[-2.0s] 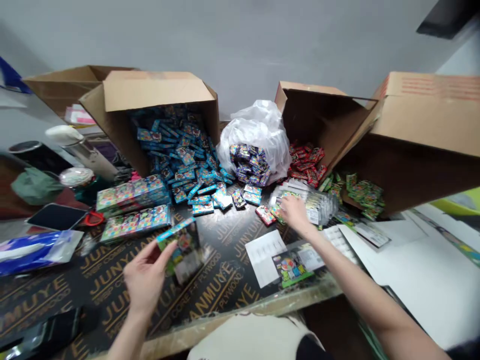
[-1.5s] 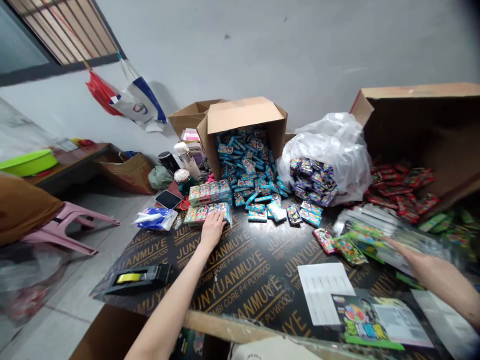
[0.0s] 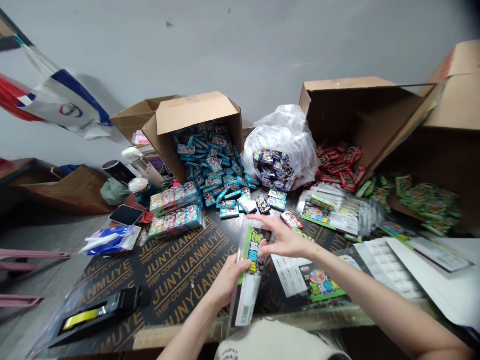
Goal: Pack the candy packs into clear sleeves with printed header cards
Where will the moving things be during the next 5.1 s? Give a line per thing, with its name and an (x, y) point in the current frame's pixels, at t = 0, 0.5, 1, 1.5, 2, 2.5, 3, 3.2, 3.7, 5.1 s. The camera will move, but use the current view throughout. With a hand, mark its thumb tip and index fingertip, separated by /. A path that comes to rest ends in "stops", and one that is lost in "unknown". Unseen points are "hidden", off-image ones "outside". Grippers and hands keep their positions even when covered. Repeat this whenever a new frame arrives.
clear sleeve with green and black printed card: (249, 270) (242, 257) (259, 264) (258, 273) (266, 280) (269, 281) (246, 263) (223, 265) (214, 267) (224, 261)
blue candy pack: (277, 199) (277, 199) (277, 199) (277, 199) (277, 199) (277, 199) (277, 199) (275, 199) (249, 246) hidden
left hand: (250, 261)/(254, 255) (239, 246)/(234, 261) (257, 267)/(256, 259) (240, 244)/(255, 241) (260, 258)/(262, 253) (259, 254)/(259, 257) (217, 247)/(215, 246) (197, 258)/(191, 256) (249, 240)/(253, 245) (245, 274)/(238, 236)
right hand: (260, 253)/(252, 218) (254, 257)/(247, 244) (269, 225)/(260, 230) (266, 233)/(261, 238) (274, 250)/(270, 245) (271, 246)/(269, 249) (270, 260)/(264, 242) (277, 209)/(276, 196) (256, 258)/(254, 233) (262, 209)/(266, 195)

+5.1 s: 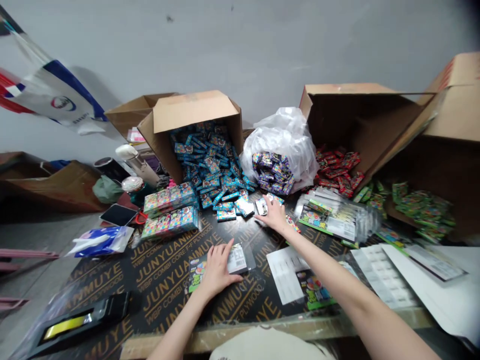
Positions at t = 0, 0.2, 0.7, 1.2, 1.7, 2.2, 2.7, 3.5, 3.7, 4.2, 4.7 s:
clear sleeve with green and black printed card: (220, 267) (220, 267) (217, 267) (225, 261) (223, 265) (221, 265) (226, 259) (230, 263) (233, 263) (237, 254) (227, 265)
purple candy pack: (261, 206) (262, 210) (256, 242) (255, 253) hidden hidden hidden hidden hidden hidden hidden
red candy pack: (291, 224) (291, 224) (291, 224) (291, 224) (283, 216) (256, 245) (255, 248) (260, 256) (261, 255) (255, 244) hidden
green candy pack: (300, 243) (300, 243) (300, 243) (300, 243) (300, 243) (300, 243) (300, 243) (300, 243) (300, 243) (300, 243) (272, 242)
left hand: (241, 281)/(235, 241) (245, 268)/(234, 235) (248, 264)/(243, 243) (234, 276)/(231, 238) (244, 261)/(236, 236) (249, 256)/(247, 247) (237, 272)/(228, 234) (239, 279)/(230, 237) (240, 280)/(234, 239) (246, 266)/(232, 231) (239, 274)/(237, 239)
right hand: (260, 213)/(264, 199) (263, 210)/(264, 215) (259, 258)/(254, 230) (254, 274)/(250, 235) (277, 220)/(278, 202) (258, 260)/(253, 233) (258, 267)/(255, 228) (267, 276)/(253, 236) (265, 276)/(253, 232) (272, 241)/(276, 214) (274, 229)/(269, 226)

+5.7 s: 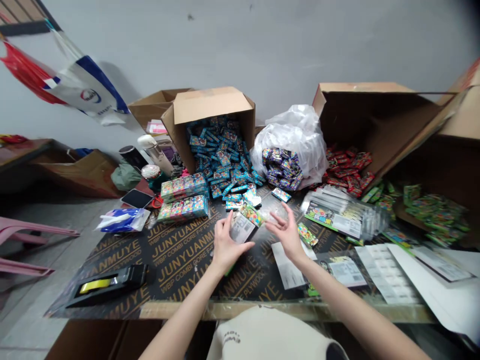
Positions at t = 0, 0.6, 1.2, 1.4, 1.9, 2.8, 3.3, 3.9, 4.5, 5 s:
clear sleeve with green and black printed card: (239, 232) (257, 270) (255, 267) (255, 270) (256, 271) (253, 268) (249, 256) stops
white sticker sheet: (291, 264) (291, 264) (291, 264) (291, 264) (291, 264) (291, 264) (294, 250) (295, 234) (285, 238) (279, 243)
left hand: (251, 243)/(234, 213) (245, 235)/(249, 238) (244, 233)/(242, 228) (247, 238)/(245, 240) (253, 240)/(251, 243) (242, 243)/(243, 242) (284, 254)/(279, 233) (285, 233)/(274, 226) (272, 236)/(269, 228) (273, 235)/(269, 226)
right hand: (268, 225)/(278, 204) (272, 232)/(276, 222) (263, 232)/(262, 228) (266, 237)/(264, 234) (264, 237)/(262, 240) (275, 245)/(271, 224) (305, 242)/(304, 235) (313, 238)/(321, 222) (304, 233)/(314, 215) (295, 238)/(291, 227)

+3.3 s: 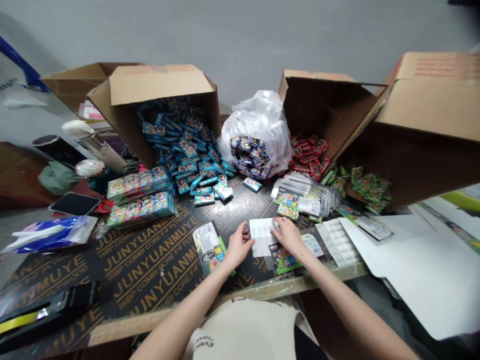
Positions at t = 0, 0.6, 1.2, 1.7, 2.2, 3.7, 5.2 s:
white sticker sheet: (264, 237) (269, 220) (258, 226) (250, 231) (256, 242) (255, 247) (265, 246)
left hand: (254, 242)/(249, 223) (254, 222)/(243, 217) (241, 227)/(238, 220) (241, 226)/(238, 218) (243, 228)/(239, 231) (242, 237)/(238, 237) (255, 237)/(256, 231)
right hand: (274, 228)/(273, 221) (280, 223)/(287, 207) (271, 220)/(280, 202) (263, 226)/(260, 216) (265, 224)/(267, 229) (256, 233)/(258, 234) (262, 232)/(260, 231)

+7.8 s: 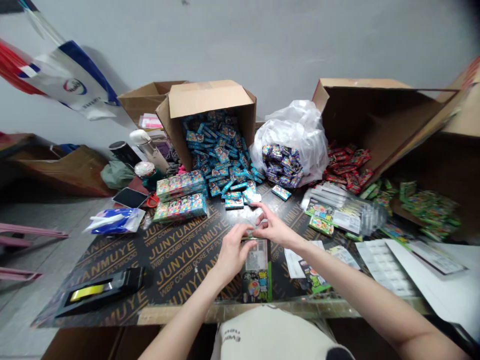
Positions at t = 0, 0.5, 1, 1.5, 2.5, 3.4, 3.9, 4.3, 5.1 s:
clear sleeve with green and black printed card: (257, 268) (244, 228) (255, 269) (254, 270) (176, 209) (181, 203) stops
clear sleeve with green and black printed card: (334, 217) (334, 217) (334, 217) (334, 217) (333, 213) (259, 256) (264, 264) (268, 253) (271, 248)
left hand: (254, 241)/(256, 235) (222, 240)/(212, 221) (253, 242)/(255, 242) (251, 245)/(250, 244) (194, 215)/(199, 204) (261, 233)/(271, 230) (272, 248)/(276, 236) (262, 238)/(255, 252) (260, 230)/(266, 224)
right hand: (253, 232)/(252, 206) (273, 229)/(281, 211) (268, 224)/(266, 212) (251, 236)/(257, 239) (332, 196)/(344, 204) (268, 231)/(278, 209) (275, 254)/(265, 223) (273, 225)/(268, 226) (289, 215)/(275, 222)

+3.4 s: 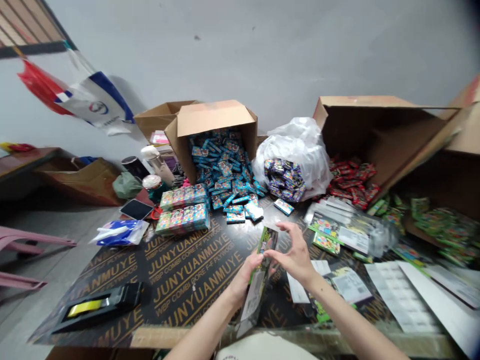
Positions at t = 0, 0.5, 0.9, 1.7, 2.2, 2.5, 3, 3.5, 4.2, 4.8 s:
clear sleeve with green and black printed card: (258, 277) (267, 286) (271, 272) (273, 267) (279, 286) (280, 287) (282, 285) (247, 261) (236, 266) (243, 263)
blue candy pack: (283, 207) (283, 207) (283, 207) (283, 207) (283, 207) (283, 207) (283, 207) (283, 207) (264, 258) (270, 263)
left hand: (260, 252)/(271, 248) (271, 269)/(276, 255) (261, 257)/(254, 271) (260, 248)/(266, 242) (271, 262)/(272, 257) (271, 259)/(267, 255) (269, 265)/(270, 268) (216, 260)/(208, 256) (263, 252)/(264, 245) (250, 282)/(247, 240)
right hand: (268, 249)/(279, 226) (274, 276)/(265, 241) (273, 243)/(269, 244) (290, 233)/(276, 240) (284, 251)/(282, 249) (284, 254)/(280, 253) (292, 261)/(284, 260) (268, 242)/(271, 224) (271, 277)/(265, 239) (274, 280)/(269, 243)

